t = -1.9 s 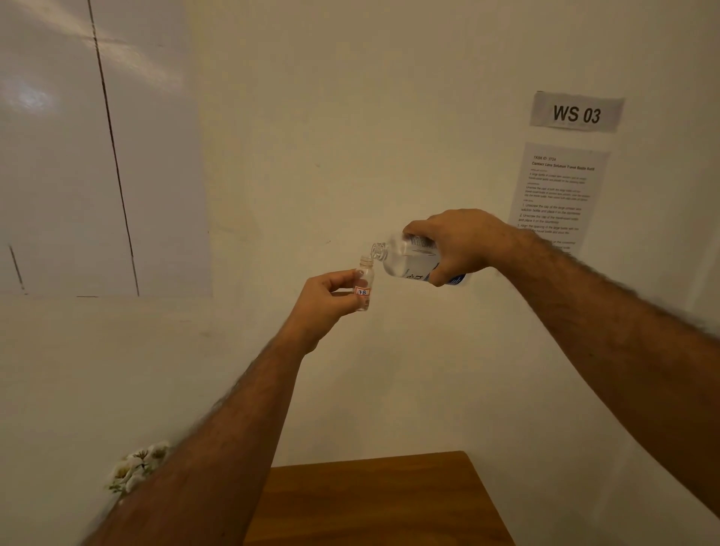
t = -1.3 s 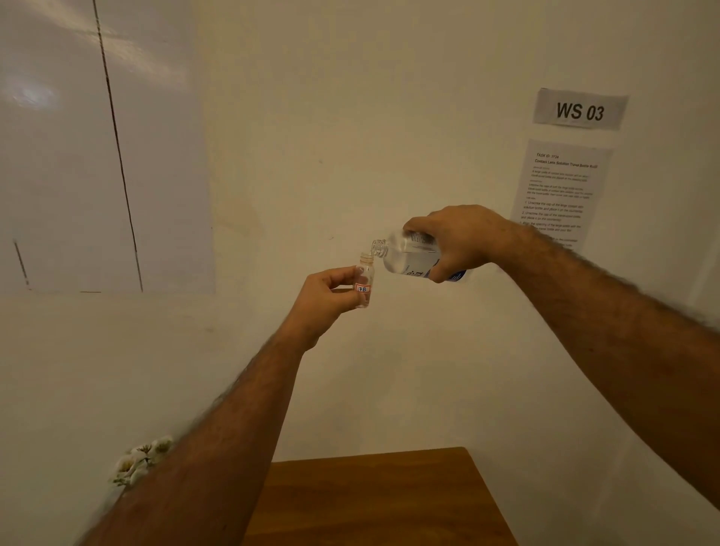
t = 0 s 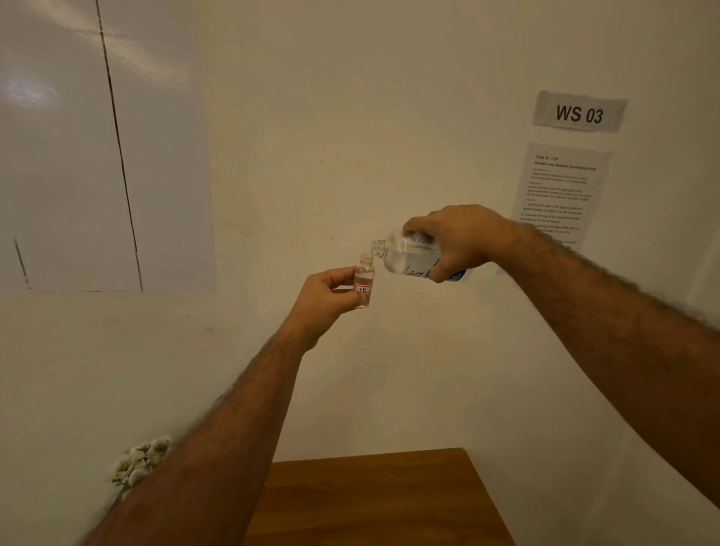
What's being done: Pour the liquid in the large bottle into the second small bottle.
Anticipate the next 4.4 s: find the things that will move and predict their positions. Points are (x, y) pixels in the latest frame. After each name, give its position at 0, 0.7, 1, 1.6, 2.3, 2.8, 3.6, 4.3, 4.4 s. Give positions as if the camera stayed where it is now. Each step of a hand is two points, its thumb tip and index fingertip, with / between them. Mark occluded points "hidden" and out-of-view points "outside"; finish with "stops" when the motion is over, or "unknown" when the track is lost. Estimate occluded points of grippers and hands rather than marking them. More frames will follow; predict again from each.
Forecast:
large clear bottle with blue label: (419, 256) (415, 267) (411, 285) (396, 328) (371, 422) (357, 486) (352, 531) stops
small clear bottle: (363, 281) (363, 280) (366, 286) (360, 325) (335, 433) (331, 492) outside outside outside
left hand: (366, 298)/(367, 269) (366, 297)/(368, 268) (369, 302)/(371, 275) (365, 340)/(362, 315) (341, 451)/(334, 427) (340, 509)/(332, 485) outside outside outside
right hand: (428, 275)/(406, 229) (423, 287)/(410, 244) (412, 307)/(406, 263) (391, 351)/(396, 311) (362, 443)/(375, 401) (346, 509)/(360, 462) outside/(358, 508) outside/(374, 514) outside/(369, 525)

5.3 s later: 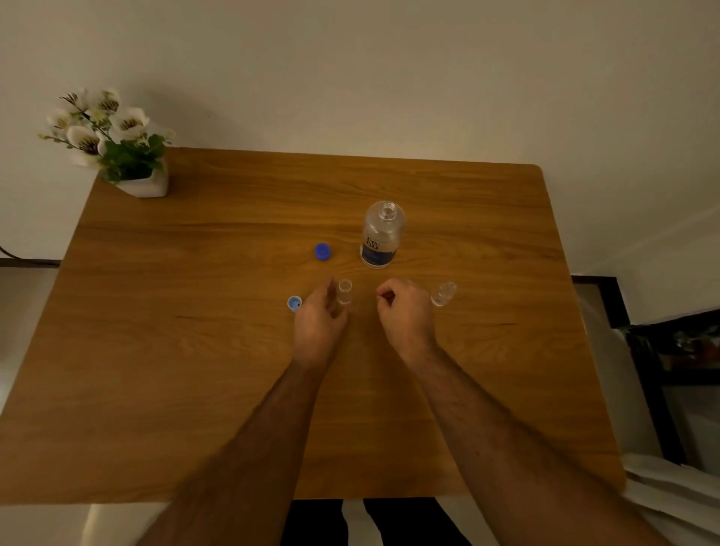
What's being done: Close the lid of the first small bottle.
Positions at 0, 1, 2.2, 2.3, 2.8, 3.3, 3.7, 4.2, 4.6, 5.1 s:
small clear bottle: (444, 294) (444, 294) (441, 294) (441, 293) (453, 269) (471, 99) outside hidden hidden hidden
small light blue cap: hidden (398, 294) (482, 284) (481, 282) (493, 245) outside outside hidden hidden hidden
left hand: (347, 310)/(328, 277) (397, 297)/(386, 276) (449, 313)/(437, 276) (450, 308)/(439, 273) (467, 279)/(461, 263) (499, 115)/(487, 75) outside unknown
right hand: (384, 296)/(377, 292) (420, 316)/(418, 308) (472, 289)/(480, 273) (472, 287)/(479, 270) (481, 252)/(485, 236) (591, 7)/outside outside unknown

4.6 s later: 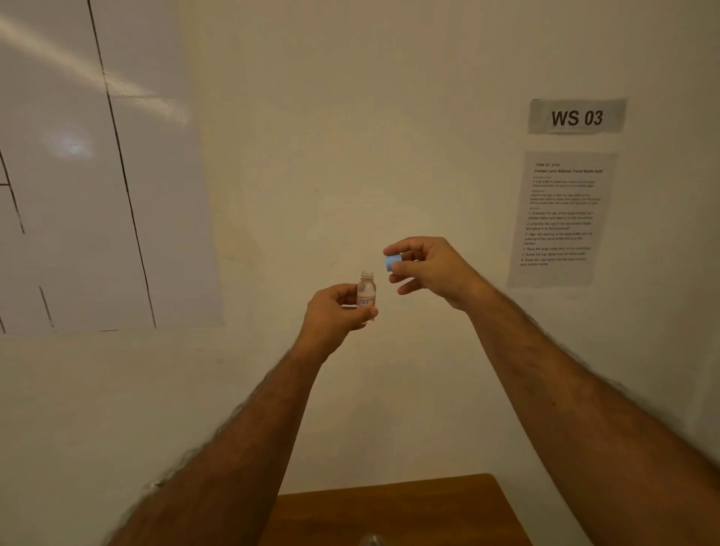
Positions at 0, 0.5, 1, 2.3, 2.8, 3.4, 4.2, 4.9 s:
small clear bottle: (367, 295) (369, 287) (369, 285) (372, 291) (371, 294) (370, 295) (370, 297) (377, 321)
small light blue cap: (393, 262) (379, 252) (370, 259) (373, 268) (370, 272) (370, 271) (369, 274) (378, 298)
left hand: (375, 310)/(365, 290) (376, 300)/(367, 281) (377, 298)/(367, 280) (381, 302)/(371, 285) (378, 304)/(371, 288) (378, 306)/(372, 291) (379, 308)/(372, 293) (385, 332)/(378, 316)
right hand: (391, 266)/(383, 254) (383, 255)/(370, 242) (374, 258)/(357, 250) (368, 257)/(374, 260) (365, 263)/(376, 266) (359, 266)/(366, 262) (359, 269)/(368, 275) (367, 311)/(369, 292)

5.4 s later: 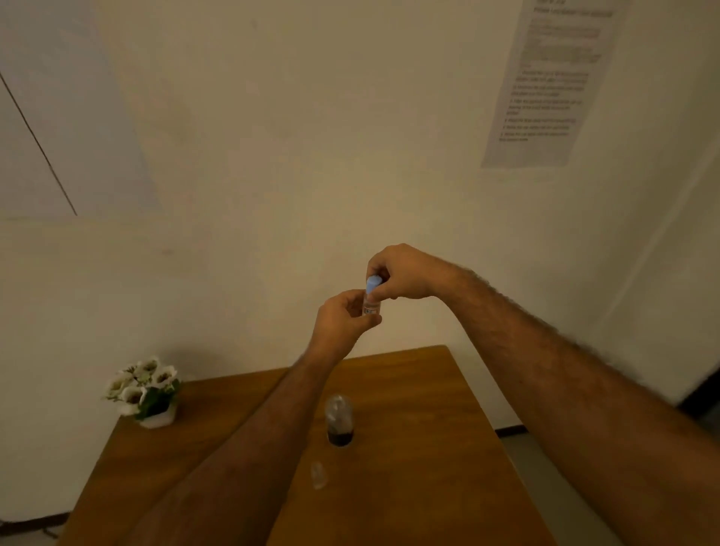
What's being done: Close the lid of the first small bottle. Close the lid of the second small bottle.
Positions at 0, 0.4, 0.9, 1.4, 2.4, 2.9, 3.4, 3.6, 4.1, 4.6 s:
small clear bottle: (318, 475) (318, 475) (318, 475) (318, 475) (318, 475) (319, 475) (315, 429) (315, 374) (328, 267) (333, 200)
small clear bottle: (371, 304) (381, 393) (392, 453) (393, 465) (392, 464) (392, 464) (392, 464) (392, 464) (392, 464) hidden
small light blue cap: (374, 283) (381, 376) (393, 439) (393, 454) (393, 453) (393, 453) (393, 453) (393, 453) (393, 453) hidden
small light blue cap: hidden (278, 497) (278, 497) (278, 497) (278, 497) (278, 499) (277, 418) (273, 355) (302, 233) (326, 163)
left hand: (379, 317)/(376, 302) (389, 398)/(385, 388) (379, 464)/(384, 443) (373, 472)/(379, 452) (281, 497)/(272, 476) (287, 504)/(281, 479) (286, 416)/(282, 413) (282, 355)/(279, 353) (299, 222)/(298, 217) (323, 151)/(319, 147)
right hand: (368, 301)/(372, 290) (383, 396)/(378, 379) (395, 452)/(391, 445) (394, 467)/(389, 457) (331, 487)/(328, 467) (311, 489)/(316, 468) (305, 440)/(309, 428) (306, 387)/(310, 378) (319, 277)/(322, 267) (323, 209)/(328, 201)

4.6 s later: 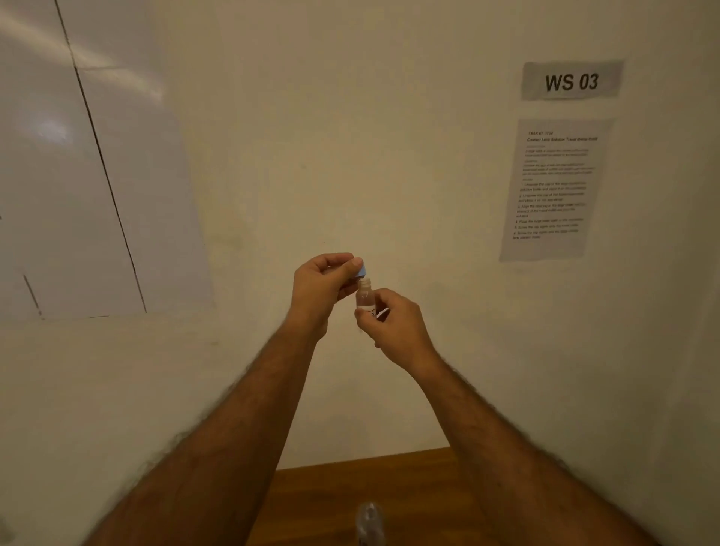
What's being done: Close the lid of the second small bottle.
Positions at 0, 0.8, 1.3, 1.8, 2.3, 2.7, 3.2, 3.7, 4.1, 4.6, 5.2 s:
small clear bottle: (366, 301) (362, 275) (361, 276) (361, 279) (362, 278) (364, 276) (364, 277) (363, 276) (363, 273) (356, 285) (341, 392)
small light blue cap: (360, 271) (361, 246) (360, 248) (359, 252) (361, 251) (361, 250) (360, 249) (359, 247) (359, 244) (353, 256) (339, 364)
left hand: (358, 262)/(354, 258) (366, 245)/(359, 235) (356, 237)/(370, 235) (344, 237)/(368, 231) (350, 240)/(359, 225) (368, 243)/(357, 227) (373, 245)/(362, 230) (373, 244)/(366, 238) (369, 239)/(367, 237) (359, 250)/(363, 251) (346, 368)/(345, 355)
right hand: (357, 309)/(361, 301) (354, 283)/(358, 280) (353, 280)/(353, 274) (352, 284)/(353, 278) (353, 282)/(355, 274) (356, 282)/(356, 275) (355, 283)/(355, 275) (347, 288)/(355, 276) (343, 293)/(356, 287) (339, 305)/(348, 295) (334, 417)/(340, 383)

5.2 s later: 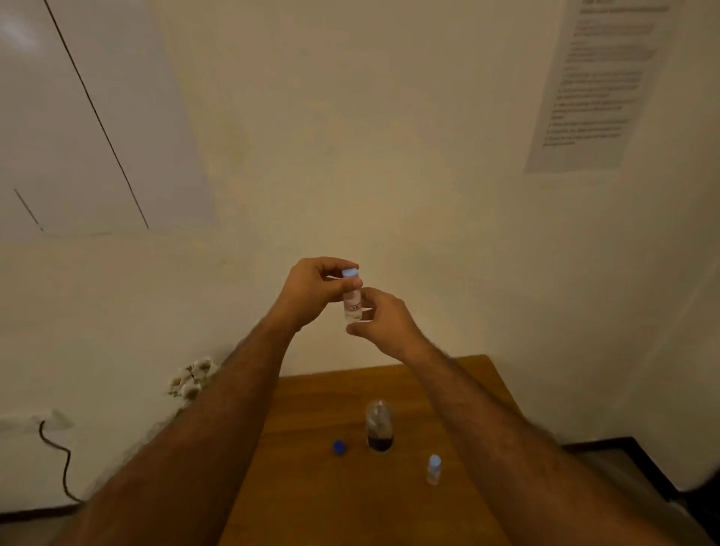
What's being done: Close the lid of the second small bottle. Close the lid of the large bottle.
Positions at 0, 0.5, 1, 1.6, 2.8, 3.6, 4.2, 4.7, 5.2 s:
large clear bottle with blue label: (379, 426) (379, 426) (379, 426) (379, 426) (387, 382) (416, 227) (396, 192) (388, 202) (394, 211)
small clear bottle: (352, 303) (354, 426) (359, 485) (362, 484) (362, 484) hidden hidden hidden hidden
small light blue cap: (350, 275) (352, 408) (357, 471) (361, 473) (361, 473) hidden hidden hidden hidden
dark blue bottle cap: (339, 447) (339, 447) (339, 447) (339, 447) (354, 365) (413, 164) (390, 104) (384, 126) (388, 138)
left hand: (357, 280)/(356, 267) (360, 414)/(358, 401) (362, 479)/(361, 462) (363, 463)/(348, 446) (361, 364)/(357, 361) (412, 157)/(410, 150) (398, 106)/(399, 94) (399, 112)/(394, 115) (388, 130)/(400, 128)
right hand: (345, 327)/(351, 295) (384, 406)/(373, 396) (392, 470)/(387, 465) (389, 459)/(390, 449) (373, 394)/(389, 363) (381, 237)/(405, 207) (366, 194)/(388, 162) (359, 207)/(380, 174) (364, 214)/(387, 183)

